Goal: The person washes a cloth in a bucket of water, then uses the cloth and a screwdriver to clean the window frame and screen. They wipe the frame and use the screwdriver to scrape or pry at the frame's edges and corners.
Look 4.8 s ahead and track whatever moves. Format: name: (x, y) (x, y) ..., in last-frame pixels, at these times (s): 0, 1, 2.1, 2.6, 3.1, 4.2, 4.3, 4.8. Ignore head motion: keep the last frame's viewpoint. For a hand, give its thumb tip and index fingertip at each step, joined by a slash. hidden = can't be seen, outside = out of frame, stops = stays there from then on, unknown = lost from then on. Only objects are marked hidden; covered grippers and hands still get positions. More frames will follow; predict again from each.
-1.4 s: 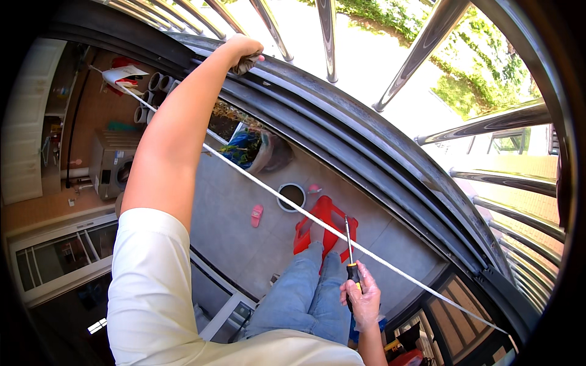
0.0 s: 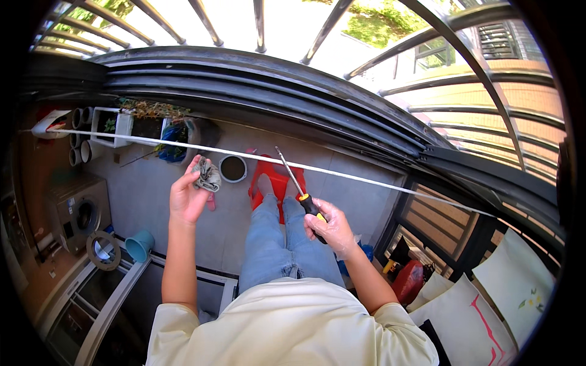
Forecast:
grey-green cleaning cloth: (208, 175) (208, 231) (212, 246) (203, 226) (190, 265) (190, 250) (188, 250) (187, 255)
black and yellow screwdriver: (303, 195) (303, 101) (346, 54) hidden hidden (295, 309) (295, 303) (278, 254)
left hand: (194, 172)/(197, 155) (196, 223)/(198, 219) (202, 245)/(203, 242) (195, 226)/(196, 223) (183, 263)/(183, 262) (184, 247)/(185, 245) (182, 247)/(183, 245) (180, 253)/(181, 251)
right hand: (305, 216)/(303, 201) (308, 121)/(307, 105) (337, 92)/(345, 73) unknown

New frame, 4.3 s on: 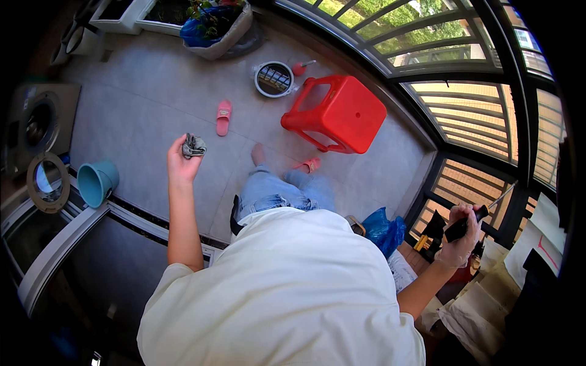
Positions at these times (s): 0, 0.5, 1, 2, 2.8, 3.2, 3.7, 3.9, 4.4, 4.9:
grey-green cleaning cloth: (193, 146) (186, 161) (186, 157) (232, 79) (272, 80) hidden hidden hidden (272, 81) (272, 86)
black and yellow screwdriver: (483, 211) (425, 139) (344, 129) (274, 98) (287, 90) (350, 114) (358, 122) stops
left hand: (183, 137)/(186, 134) (174, 152)/(177, 150) (171, 149)/(174, 147) (232, 70)/(232, 71) (272, 83)/(277, 77) (269, 86)/(271, 84) (275, 88)/(276, 87) (268, 88)/(270, 86) (273, 78)/(275, 79) (271, 83)/(270, 80)
right hand: (471, 213)/(474, 205) (414, 147)/(415, 145) (338, 135)/(339, 137) (270, 103)/(274, 104) (283, 98)/(290, 95) (339, 123)/(351, 126) (357, 135)/(365, 139) (296, 105)/(298, 100) (274, 84)/(276, 77) (278, 83)/(281, 82)

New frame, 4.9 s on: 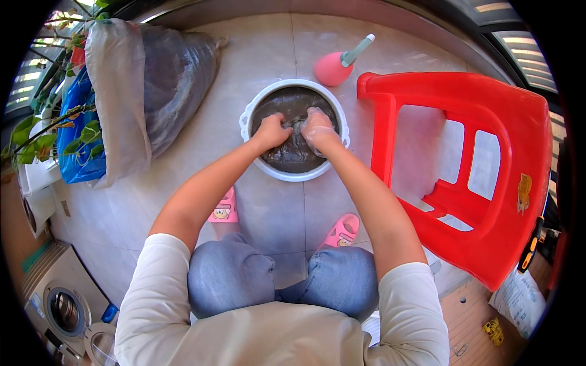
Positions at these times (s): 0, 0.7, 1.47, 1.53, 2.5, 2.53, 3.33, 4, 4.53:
grey-green cleaning cloth: (295, 135) (296, 137) (297, 130) (297, 133) (310, 147) (308, 144) (294, 136) stops
left hand: (291, 130)/(284, 121) (292, 124)/(296, 125) (288, 127)/(290, 124) (287, 129)/(290, 127) (292, 168)/(297, 159) (293, 161)/(295, 152) (292, 114)/(294, 118) (294, 120)/(300, 117) (290, 120)/(285, 120)
right hand: (304, 124)/(308, 114) (304, 123)/(304, 126) (307, 135)/(308, 126) (310, 138)/(310, 129) (319, 147)/(317, 141) (318, 145)/(317, 140) (300, 113)/(301, 117) (286, 112)/(290, 124) (301, 123)/(305, 123)

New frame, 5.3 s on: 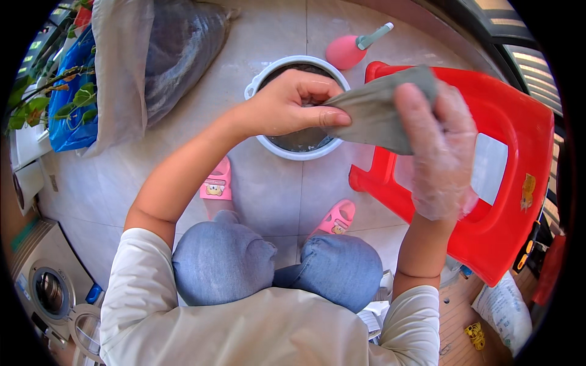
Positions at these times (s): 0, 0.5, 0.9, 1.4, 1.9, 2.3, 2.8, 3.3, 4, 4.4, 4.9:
grey-green cleaning cloth: (380, 112) (421, 136) (301, 137) (313, 132) (312, 115) (317, 112) (302, 101) (313, 108) (296, 124) (303, 132) (310, 106)
left hand: (342, 124)/(346, 113) (305, 106)/(304, 99) (309, 108)/(322, 102) (307, 127)/(329, 118) (298, 105)/(303, 104) (304, 105)/(304, 106) (298, 95)/(299, 99) (303, 104)/(303, 106) (308, 93)/(315, 100) (304, 89)/(312, 93) (306, 109)/(303, 108)
right hand: (395, 98)/(394, 83) (498, 141)/(474, 92) (300, 200)/(300, 181) (329, 115)/(328, 86) (317, 112)/(319, 106) (317, 97)/(314, 96) (302, 103)/(311, 97) (320, 99)/(320, 101) (299, 89)/(303, 96) (294, 79)/(297, 89) (313, 111)/(317, 98)

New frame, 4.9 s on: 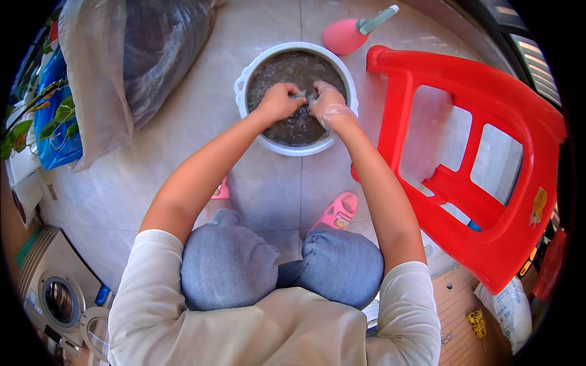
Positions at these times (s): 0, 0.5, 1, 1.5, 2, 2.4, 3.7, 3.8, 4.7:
grey-green cleaning cloth: (307, 96) (310, 96) (292, 98) (297, 105) (298, 102) (307, 95) (299, 91) (292, 91) (308, 130)
left hand: (302, 100)/(299, 98) (294, 104)/(287, 101) (293, 77)/(299, 84) (300, 94)/(301, 94) (296, 109)/(296, 91) (304, 95)/(292, 81) (293, 79)/(288, 100) (290, 81)/(289, 101) (325, 135)/(312, 134)
right hand: (310, 101)/(313, 87) (329, 96)/(330, 85) (292, 107)/(295, 94) (307, 86)/(311, 87) (305, 107)/(304, 90) (309, 98)/(301, 93) (296, 97)/(294, 95) (299, 96)/(297, 94) (316, 75)/(313, 71)

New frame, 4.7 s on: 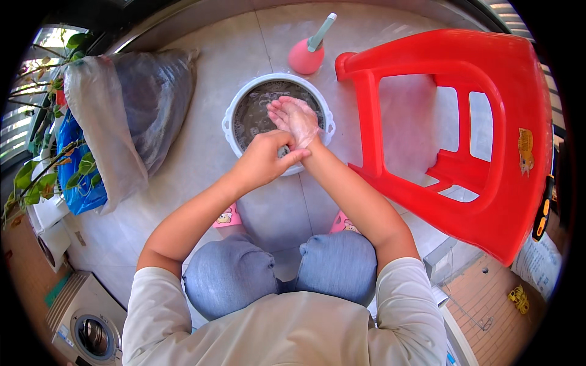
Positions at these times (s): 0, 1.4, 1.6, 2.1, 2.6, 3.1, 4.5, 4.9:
grey-green cleaning cloth: (285, 150) (209, 137) (184, 215) (119, 327) outside outside outside outside
black and yellow screwdriver: (548, 197) (548, 197) (548, 197) (532, 176) (499, 159) (530, 195) (545, 208) (537, 215)
red plastic stool: (453, 142) (453, 142) (453, 142) (451, 123) (428, 113) (448, 126) (492, 177) (500, 195)
left hand: (300, 151)/(290, 153) (214, 189)/(217, 138) (199, 251)/(173, 211) (148, 350)/(127, 310) outside outside outside outside
right hand: (285, 100)/(284, 97) (229, 142)/(239, 92) (433, 325)/(439, 109) (513, 187)/(511, 191) (480, 180)/(480, 181) (511, 207)/(500, 206) (531, 220)/(529, 217) (527, 222)/(526, 222)

